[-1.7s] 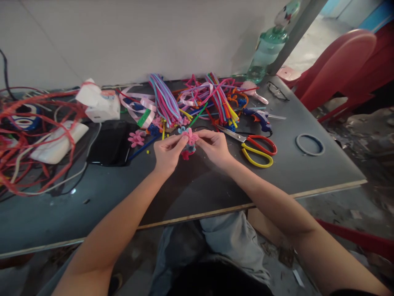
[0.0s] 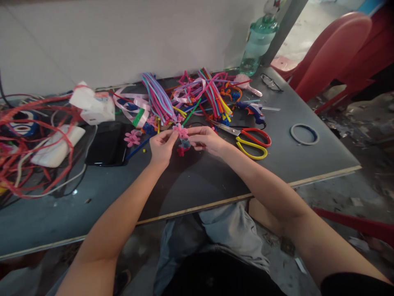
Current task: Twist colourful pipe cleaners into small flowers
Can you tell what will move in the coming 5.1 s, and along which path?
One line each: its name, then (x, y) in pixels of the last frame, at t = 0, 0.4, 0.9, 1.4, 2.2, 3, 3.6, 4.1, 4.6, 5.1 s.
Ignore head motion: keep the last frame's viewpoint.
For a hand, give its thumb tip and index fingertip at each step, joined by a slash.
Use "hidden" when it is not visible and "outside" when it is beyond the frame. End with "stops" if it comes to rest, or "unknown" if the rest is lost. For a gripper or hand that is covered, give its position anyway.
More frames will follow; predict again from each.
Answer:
left hand: (180, 129)/(179, 132) (184, 132)/(183, 133) (181, 131)/(180, 130) (181, 130)/(180, 128) (178, 129)/(179, 121) (180, 135)/(180, 139) (184, 139)/(183, 137) (187, 132)/(182, 141) (184, 133)/(182, 140) (183, 132)/(183, 137)
right hand: (183, 140)/(182, 137) (184, 142)/(184, 139) (183, 136)/(180, 132) (182, 132)/(179, 132) (185, 130)/(187, 137) (186, 136)/(182, 136) (184, 138)/(187, 144) (187, 137)/(185, 139) (180, 137)/(186, 144) (183, 133)/(189, 141)

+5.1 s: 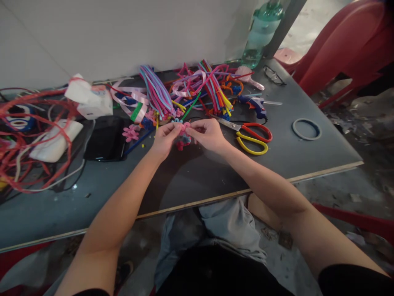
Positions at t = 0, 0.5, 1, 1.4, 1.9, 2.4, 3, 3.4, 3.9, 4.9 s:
light pink pipe-cleaner flower: (184, 128) (184, 131) (183, 129) (180, 129) (184, 130) (183, 127) (182, 126) (184, 124) (189, 123) (198, 122)
light blue pipe-cleaner flower: (185, 139) (185, 139) (185, 139) (185, 139) (185, 139) (185, 139) (185, 139) (185, 139) (185, 139) (159, 117)
magenta pipe-cleaner flower: (180, 145) (180, 145) (180, 145) (180, 145) (180, 145) (180, 145) (180, 145) (180, 145) (180, 145) (155, 130)
left hand: (181, 125)/(181, 131) (184, 127)/(183, 133) (184, 128)/(180, 133) (180, 125)/(177, 128) (182, 124)/(180, 128) (182, 127)/(186, 125) (183, 130)/(174, 118) (182, 129)/(179, 121) (178, 134)/(178, 134) (164, 120)/(165, 116)
right hand: (180, 126)/(187, 135) (184, 131)/(188, 139) (180, 128)/(183, 134) (185, 129)/(183, 134) (183, 130)/(184, 133) (181, 129)/(182, 131) (184, 127)/(181, 127) (182, 125)/(183, 125) (186, 137)/(187, 137) (179, 139)/(174, 130)

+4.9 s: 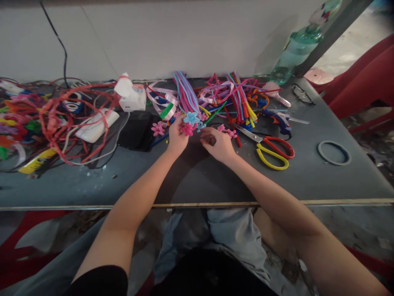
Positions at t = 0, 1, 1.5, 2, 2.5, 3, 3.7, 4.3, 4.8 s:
light blue pipe-cleaner flower: (191, 118) (186, 116) (195, 124) (197, 126) (184, 139) stops
magenta pipe-cleaner flower: (187, 129) (216, 128) (208, 124) (207, 131) (184, 150) (184, 150) (188, 150) (193, 143) (193, 143)
left hand: (193, 122)/(192, 119) (189, 119)/(191, 115) (199, 127)/(197, 123) (200, 131)/(199, 125) (181, 127)/(186, 131) (174, 128)/(185, 129) (173, 125)/(184, 126) (172, 121)/(182, 123) (184, 121)/(190, 124)
right hand: (201, 141)/(198, 132) (215, 124)/(210, 122) (206, 128)/(206, 131) (204, 133)/(202, 135) (210, 132)/(204, 125) (201, 143)/(197, 140) (197, 144)/(190, 145) (223, 121)/(214, 115) (222, 127)/(220, 131)

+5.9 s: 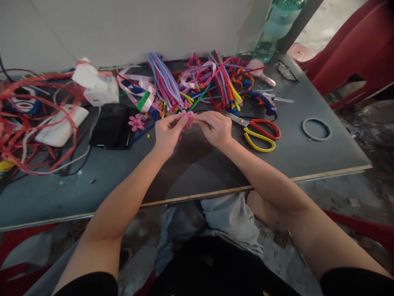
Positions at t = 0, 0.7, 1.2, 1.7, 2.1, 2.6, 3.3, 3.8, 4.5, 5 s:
light pink pipe-cleaner flower: (188, 118) (196, 111) (195, 122) (189, 118) (191, 120) (194, 118) (190, 119) (193, 119) (194, 119) (198, 116)
left hand: (191, 113)/(189, 120) (186, 117)/(187, 106) (197, 123)/(199, 122) (191, 121)/(191, 128) (191, 123)/(193, 131) (193, 121)/(193, 122) (188, 120)/(184, 129) (190, 121)/(190, 116) (189, 119)/(189, 120) (189, 117)/(191, 111)
right hand: (193, 121)/(190, 121) (200, 119)/(195, 117) (196, 127)/(196, 128) (195, 124)/(191, 122) (196, 122)/(193, 125) (195, 118)/(196, 120) (193, 123)/(189, 126) (191, 117)/(196, 121) (190, 118)/(195, 123) (195, 114)/(198, 119)

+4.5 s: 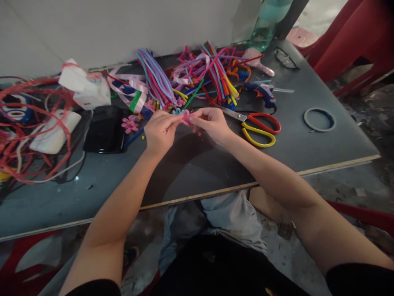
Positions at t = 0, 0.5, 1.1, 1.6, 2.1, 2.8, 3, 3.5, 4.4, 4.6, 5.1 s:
light pink pipe-cleaner flower: (187, 118) (191, 114) (186, 121) (190, 129) (191, 131) (191, 120) (192, 121) (189, 122) (192, 120) (192, 119) (189, 124)
left hand: (182, 118)/(184, 118) (182, 116)/(185, 109) (186, 117)/(186, 116) (191, 126)/(188, 128) (190, 130)/(189, 132) (188, 122)/(189, 114) (188, 123)/(191, 118) (187, 117)/(185, 120) (186, 121)/(186, 121) (171, 111)/(175, 102) (187, 122)/(184, 123)
right hand: (183, 117)/(190, 122) (189, 113)/(193, 117) (182, 119)/(187, 124) (181, 127)/(188, 131) (186, 131)/(191, 135) (188, 123)/(187, 127) (189, 124)/(190, 131) (188, 120)/(188, 130) (185, 119)/(189, 126) (186, 117)/(190, 124) (189, 127)/(185, 124)

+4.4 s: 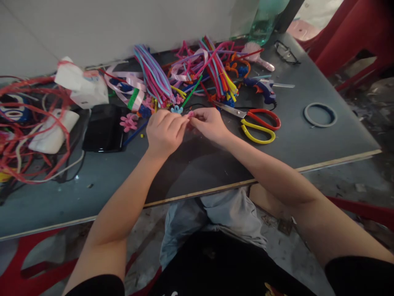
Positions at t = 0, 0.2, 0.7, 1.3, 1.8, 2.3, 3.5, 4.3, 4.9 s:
light pink pipe-cleaner flower: (190, 117) (190, 116) (187, 121) (185, 120) (186, 118) (186, 117) (185, 115) (183, 118) (184, 122)
left hand: (184, 119)/(184, 119) (168, 108)/(173, 99) (185, 119)/(183, 120) (181, 120)/(178, 128) (183, 117)/(187, 116) (186, 120)/(187, 110) (192, 125)/(185, 109) (185, 113)/(184, 114) (190, 116)/(185, 119)
right hand: (183, 116)/(187, 123) (184, 114)/(188, 121) (187, 124)/(183, 121) (186, 122)/(186, 124) (182, 115)/(185, 110) (185, 110)/(191, 116) (185, 111)/(188, 116) (184, 114)/(185, 118) (187, 119)/(185, 120)

